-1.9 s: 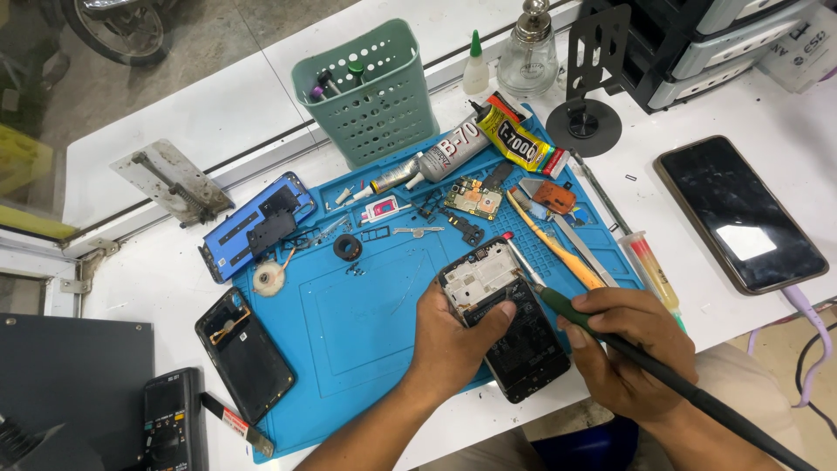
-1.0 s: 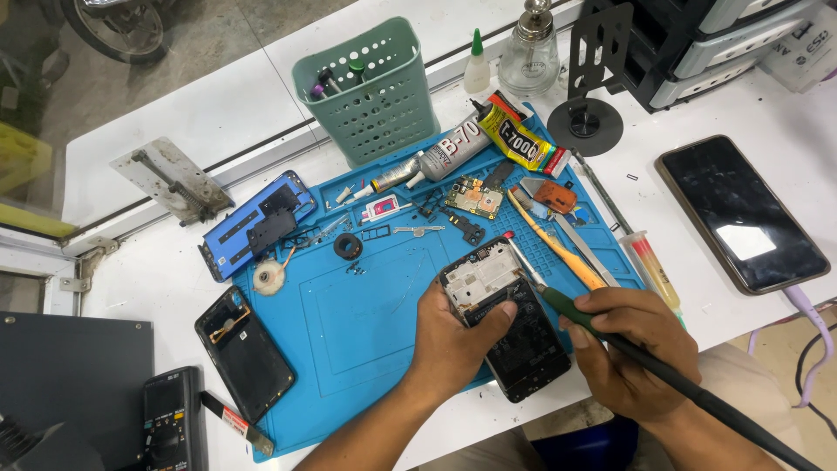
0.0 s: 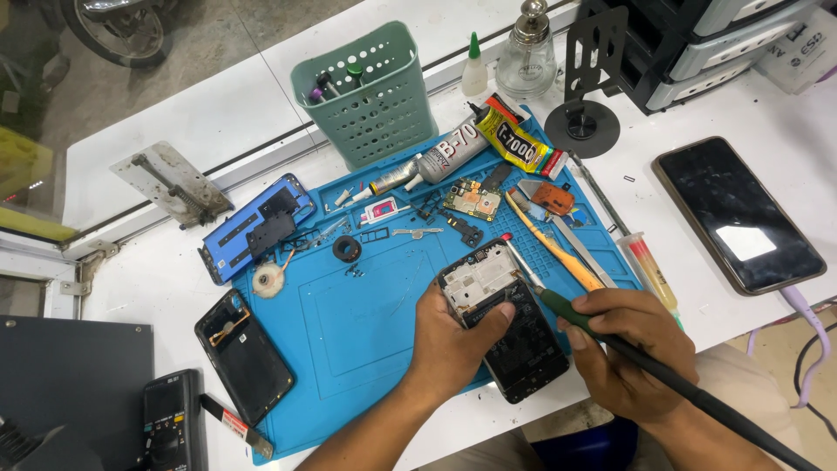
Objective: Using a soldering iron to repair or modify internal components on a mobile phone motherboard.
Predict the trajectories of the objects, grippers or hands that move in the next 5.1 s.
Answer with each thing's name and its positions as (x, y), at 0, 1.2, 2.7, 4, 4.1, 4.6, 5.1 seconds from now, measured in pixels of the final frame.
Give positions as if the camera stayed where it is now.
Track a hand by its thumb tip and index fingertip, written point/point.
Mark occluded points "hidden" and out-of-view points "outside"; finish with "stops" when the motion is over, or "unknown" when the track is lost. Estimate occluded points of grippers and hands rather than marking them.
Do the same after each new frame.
opened smartphone with exposed battery: (502, 321) (502, 320) (501, 321) (494, 315) (485, 305) (460, 334) (467, 332)
green and black soldering iron: (621, 347) (621, 346) (621, 344) (652, 338) (685, 327) (706, 311) (701, 306)
left hand: (510, 305)/(494, 269) (510, 304)/(495, 269) (510, 305)/(495, 271) (503, 302)/(485, 262) (495, 295)/(476, 254) (474, 328)/(482, 296) (477, 331)/(476, 269)
right hand: (578, 329)/(599, 324) (578, 330)/(601, 323) (579, 331)/(602, 324) (613, 325)/(634, 320) (646, 312)/(679, 309) (670, 302)/(708, 300) (664, 298)/(695, 293)

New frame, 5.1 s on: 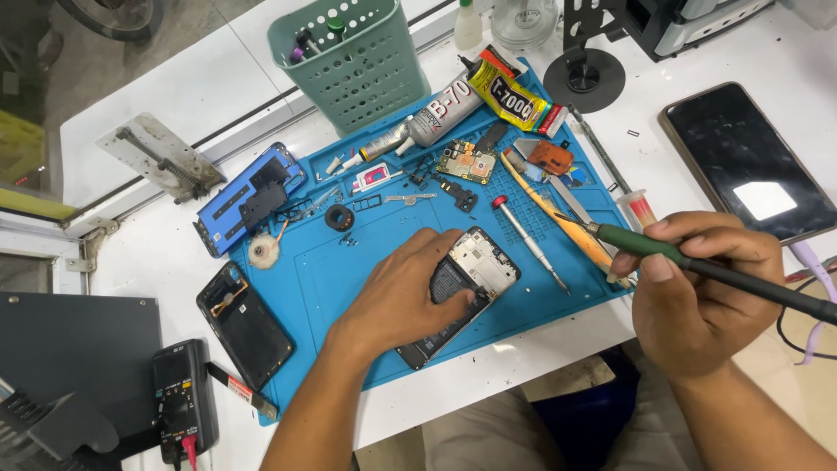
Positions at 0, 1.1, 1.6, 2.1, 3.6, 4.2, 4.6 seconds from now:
opened smartphone with exposed battery: (455, 297) (475, 281) (460, 281) (458, 282) (465, 285) stops
green and black soldering iron: (697, 264) (689, 269) (686, 268) (676, 272) (681, 255) (676, 256) (672, 259)
left hand: (469, 296)/(468, 233) (509, 303)/(507, 251) (532, 302)/(517, 290) (511, 296)/(511, 293) (580, 401)/(599, 410) (478, 264)/(478, 266) (413, 236)/(403, 233)
right hand: (658, 257)/(692, 251) (648, 257)/(681, 255) (644, 257)/(678, 254) (632, 262)/(662, 258) (638, 243)/(669, 244) (636, 243)/(666, 243) (629, 243)/(660, 244)

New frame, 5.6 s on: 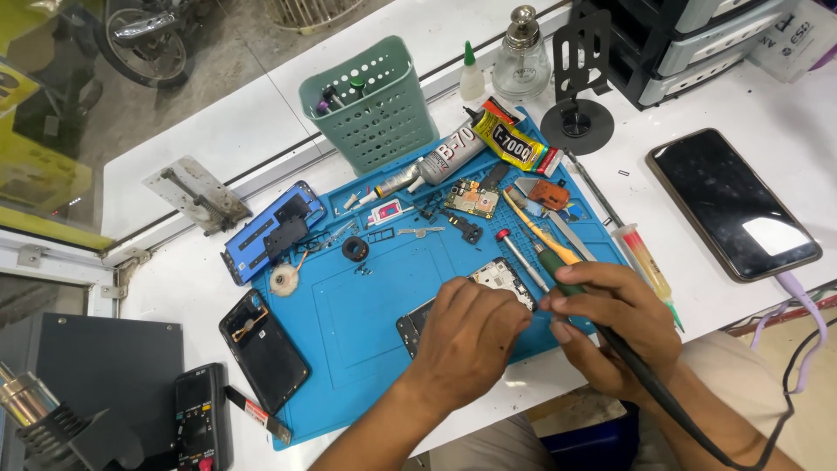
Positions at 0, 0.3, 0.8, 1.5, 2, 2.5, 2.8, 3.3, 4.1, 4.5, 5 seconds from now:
green and black soldering iron: (595, 322) (581, 325) (587, 311) (601, 305) (601, 305) (609, 311) (593, 314) (563, 323) (557, 337) (540, 310) (536, 313)
thin solder wire: hidden hidden hidden (487, 282) (501, 300) (495, 298) (526, 312) (496, 309) (475, 311) (457, 296) (459, 294)
left hand: (523, 316)/(519, 320) (531, 325)/(529, 326) (504, 304)/(497, 296) (492, 319)/(479, 277) (488, 307)/(479, 297) (461, 310)/(461, 293) (512, 327)/(508, 304) (469, 311)/(477, 302) (429, 296)/(442, 295) (410, 284)/(425, 284) (418, 286)/(433, 285)
right hand: (564, 324)/(559, 307) (550, 322)/(541, 310) (558, 304)/(550, 301) (576, 298)/(563, 290) (573, 297)/(560, 289) (583, 303)/(561, 295) (566, 308)/(551, 301) (538, 312)/(517, 305) (528, 320)/(515, 317) (515, 305)/(507, 290) (503, 301)/(500, 297)

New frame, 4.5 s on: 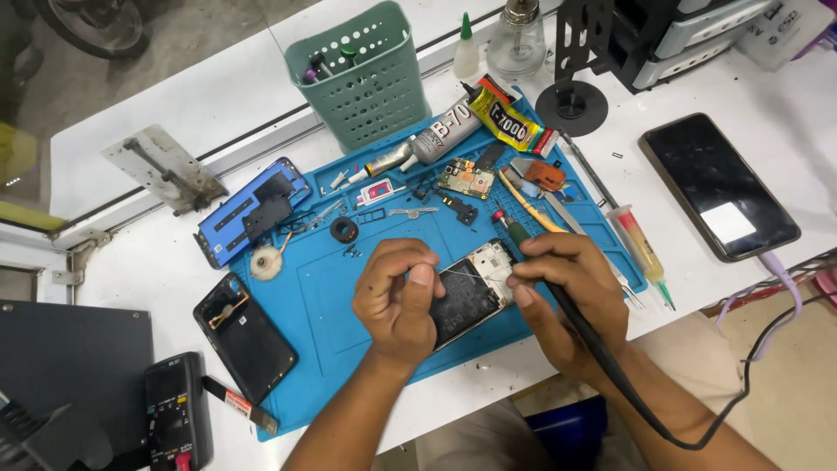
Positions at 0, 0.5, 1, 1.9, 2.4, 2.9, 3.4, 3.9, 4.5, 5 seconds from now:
green and black soldering iron: (555, 288) (550, 292) (552, 285) (610, 252) (596, 291) (602, 286) (600, 287) (600, 287) (601, 290) (627, 295)
thin solder wire: (468, 275) (470, 273) (493, 274) (474, 250) (480, 253) (481, 250) (482, 251) (482, 252) (483, 251) hidden
left hand: (420, 263)/(434, 263) (427, 265)/(442, 265) (473, 271)/(476, 265) (450, 240)/(452, 244) (459, 244)/(460, 249) stops
right hand: (528, 284)/(520, 268) (516, 280)/(513, 276) (520, 275)/(517, 275) (568, 255)/(581, 242) (556, 288)/(567, 276) (567, 283)/(575, 271) (565, 283)/(572, 271) (565, 283)/(572, 272) (569, 284)/(570, 277) (597, 288)/(606, 284)

